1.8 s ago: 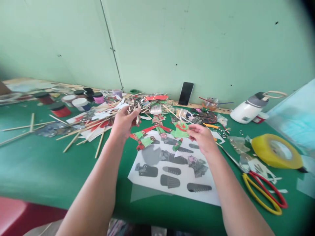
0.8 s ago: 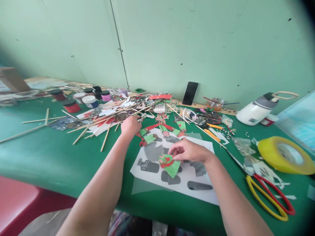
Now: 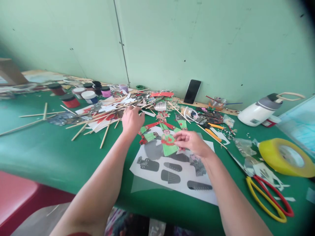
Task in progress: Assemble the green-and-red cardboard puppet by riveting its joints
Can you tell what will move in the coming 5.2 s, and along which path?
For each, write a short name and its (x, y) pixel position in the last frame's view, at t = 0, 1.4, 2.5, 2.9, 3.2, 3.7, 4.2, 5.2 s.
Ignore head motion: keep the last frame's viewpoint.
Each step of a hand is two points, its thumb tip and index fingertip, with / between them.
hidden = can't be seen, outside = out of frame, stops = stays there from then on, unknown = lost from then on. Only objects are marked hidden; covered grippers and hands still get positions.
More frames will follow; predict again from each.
green-and-red puppet torso piece: (169, 142) (139, 110) (135, 109) (141, 109) (141, 111) (156, 117) (161, 119) (172, 132)
green-and-red puppet leg piece with white back: (148, 138) (148, 138) (149, 140) (146, 139) (152, 136) (174, 124) (175, 127) (183, 130)
left hand: (144, 113)/(142, 109) (141, 108)/(140, 107) (137, 107)/(137, 106) (143, 109)/(143, 109) (143, 110)/(143, 109) (158, 116)/(159, 116) (163, 119)/(165, 119) (174, 132)/(171, 137)
right hand: (175, 144)/(173, 139) (181, 133)/(178, 134) (152, 143)/(154, 138) (156, 140)/(152, 141) (155, 141)/(153, 136) (174, 129)/(174, 135) (179, 131)/(178, 139) (190, 128)/(187, 124)

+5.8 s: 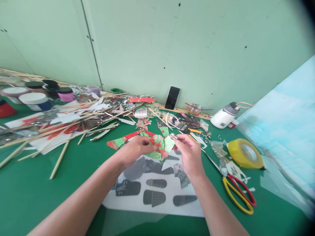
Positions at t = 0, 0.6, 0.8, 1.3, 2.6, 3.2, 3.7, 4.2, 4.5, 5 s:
green-and-red puppet torso piece: (156, 147) (142, 136) (141, 135) (146, 134) (153, 136) (132, 123) (93, 109) (88, 109) (118, 112) (141, 128)
green-and-red puppet leg piece with white back: (168, 144) (168, 146) (167, 147) (160, 157) (154, 164) (142, 142) (112, 119) (104, 117) (125, 130) (147, 145)
left hand: (158, 147)/(157, 153) (146, 138)/(145, 140) (148, 138)/(147, 136) (146, 133)/(146, 136) (156, 146)/(153, 147) (141, 132)/(139, 130) (102, 113)/(96, 112) (94, 112)/(88, 111) (120, 119)/(119, 116) (144, 132)/(146, 133)
right hand: (175, 140)/(174, 139) (176, 137)/(176, 140) (174, 139)/(173, 141) (166, 148)/(164, 148) (158, 152)/(159, 156) (161, 147)/(161, 154) (139, 144)/(141, 149) (119, 139)/(118, 140) (145, 122)/(142, 132) (147, 146)/(152, 151)

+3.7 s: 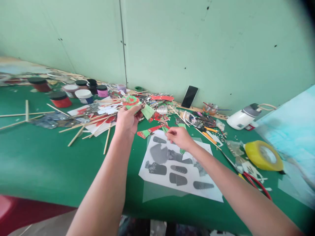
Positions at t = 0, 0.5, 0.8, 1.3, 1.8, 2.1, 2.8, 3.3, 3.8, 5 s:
metal punch pliers: (132, 122) (132, 122) (132, 122) (132, 122) (132, 122) (132, 122) (132, 122) hidden hidden (183, 144)
green-and-red puppet torso piece: (131, 103) (127, 103) (148, 107) (165, 122) (166, 145) (165, 147) (165, 147) (165, 147) (165, 147) hidden
green-and-red puppet leg piece with white back: (149, 112) (144, 110) (159, 121) (174, 136) (184, 132) (183, 132) (173, 130) (116, 103) (116, 105) (187, 130)
left hand: (143, 107)/(137, 106) (138, 105)/(133, 104) (157, 112)/(154, 110) (172, 124)/(172, 126) (171, 142)/(164, 144) (178, 130)/(174, 136) (179, 130)/(176, 130) (126, 98)/(126, 100) (127, 102)/(124, 102) (191, 132)/(190, 139)
right hand: (166, 134)/(167, 139) (148, 129)/(147, 130) (173, 116)/(169, 124) (175, 136)/(177, 140) (185, 134)/(188, 141) (185, 135)/(186, 140) (177, 138)/(178, 145) (145, 121)/(147, 124) (128, 121)/(135, 120) (202, 130)/(193, 131)

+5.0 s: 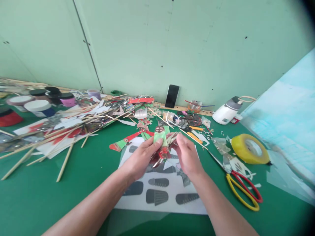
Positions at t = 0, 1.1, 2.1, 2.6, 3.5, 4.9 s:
metal punch pliers: (165, 151) (153, 144) (163, 153) (162, 151) (163, 154) (163, 146)
green-and-red puppet leg piece with white back: (160, 138) (187, 145) (189, 149) (191, 150) (191, 149) (183, 140)
left hand: (163, 140)/(165, 148) (158, 147)/(165, 147) (172, 157)/(167, 167) (169, 150)/(163, 165) (171, 151)/(165, 166) (167, 151)/(166, 159)
right hand: (177, 136)/(169, 137) (185, 138)/(181, 138) (186, 141)/(185, 138) (187, 143)/(186, 138) (188, 141)/(186, 138) (181, 146)/(180, 142)

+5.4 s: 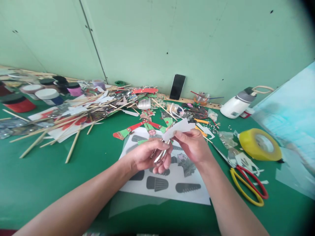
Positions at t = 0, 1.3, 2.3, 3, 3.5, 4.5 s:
metal punch pliers: (163, 150) (163, 131) (167, 135) stops
green-and-red puppet leg piece with white back: (177, 130) (199, 117) (194, 121) (190, 123) (193, 124) (194, 122)
left hand: (169, 146)/(170, 154) (169, 142)/(163, 146) (167, 143)/(161, 149) (166, 142)/(160, 148) (167, 145)/(162, 151) (164, 141)/(159, 146)
right hand: (176, 133)/(174, 134) (197, 119)/(198, 125) (190, 123)/(192, 132) (187, 125)/(190, 134) (191, 126)/(186, 120) (193, 121)/(197, 133)

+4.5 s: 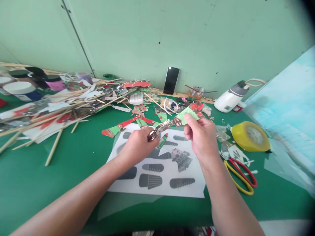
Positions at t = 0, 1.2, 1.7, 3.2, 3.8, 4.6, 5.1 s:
right hand: (186, 114)/(190, 127) (183, 116)/(184, 131) (180, 118)/(181, 134) (182, 117)/(184, 131) stops

